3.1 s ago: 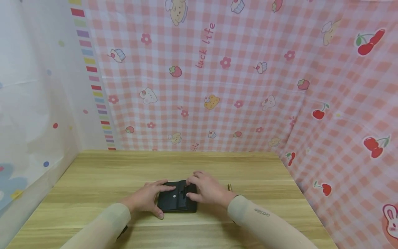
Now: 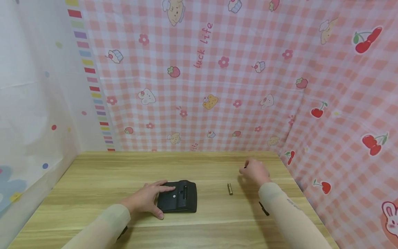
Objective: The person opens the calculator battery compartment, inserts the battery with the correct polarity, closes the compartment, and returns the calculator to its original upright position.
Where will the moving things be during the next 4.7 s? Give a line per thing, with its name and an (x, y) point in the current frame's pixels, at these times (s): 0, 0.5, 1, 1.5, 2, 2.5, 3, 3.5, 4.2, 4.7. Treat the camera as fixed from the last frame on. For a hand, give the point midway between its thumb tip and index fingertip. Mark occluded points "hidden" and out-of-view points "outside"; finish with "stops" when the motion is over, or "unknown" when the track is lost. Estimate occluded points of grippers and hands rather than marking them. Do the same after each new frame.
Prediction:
small black battery cover: (246, 167) hidden hidden hidden hidden hidden hidden hidden (244, 175) (244, 175)

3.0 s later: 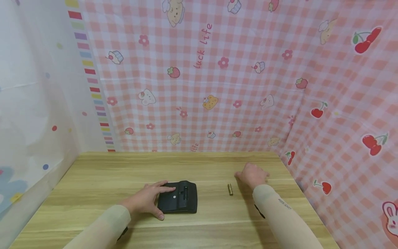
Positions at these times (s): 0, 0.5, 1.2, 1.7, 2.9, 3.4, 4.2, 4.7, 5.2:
gold cylindrical battery: (230, 190) (230, 190) (230, 190) (230, 190) (230, 190) (230, 186) (229, 184) (229, 183) (230, 181)
right hand: (239, 169) (238, 164) (243, 167) (238, 171) (228, 180) (225, 180) (228, 181) (227, 183) (227, 179)

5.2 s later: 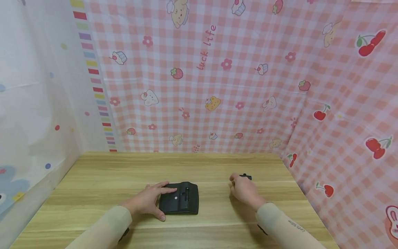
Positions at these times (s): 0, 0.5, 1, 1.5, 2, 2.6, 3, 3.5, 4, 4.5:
gold cylindrical battery: (232, 183) (231, 177) (227, 177) (220, 176) (211, 178) (199, 185) (194, 188) (192, 189) (190, 189) (188, 192)
right hand: (229, 180) (225, 176) (221, 176) (214, 175) (206, 177) (197, 182) (193, 185) (191, 186) (189, 185) (187, 187)

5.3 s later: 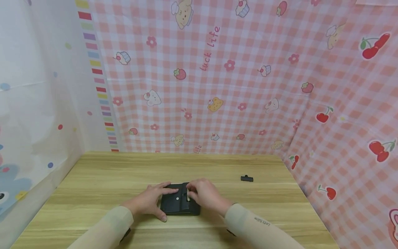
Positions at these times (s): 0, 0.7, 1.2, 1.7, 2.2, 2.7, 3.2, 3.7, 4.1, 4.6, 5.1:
right hand: (187, 188) (189, 185) (188, 191) (187, 194) (186, 194) (187, 195) stops

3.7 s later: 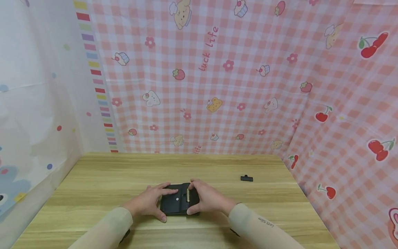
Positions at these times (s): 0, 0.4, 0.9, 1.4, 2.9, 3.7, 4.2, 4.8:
right hand: (187, 197) (188, 197) (187, 197) (187, 198) (187, 198) (187, 195) (187, 195) (194, 191)

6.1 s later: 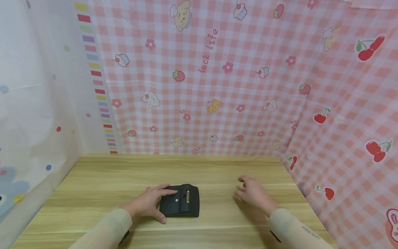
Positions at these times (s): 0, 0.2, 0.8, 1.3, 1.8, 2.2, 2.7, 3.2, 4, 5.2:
small black battery cover: (246, 179) (246, 179) (246, 179) (246, 179) (242, 178) (241, 178) hidden hidden (246, 170) (236, 172)
right hand: (233, 183) (241, 180) (246, 177) (242, 174) (240, 176) (240, 177) (240, 176) (243, 175) (241, 172) (230, 173)

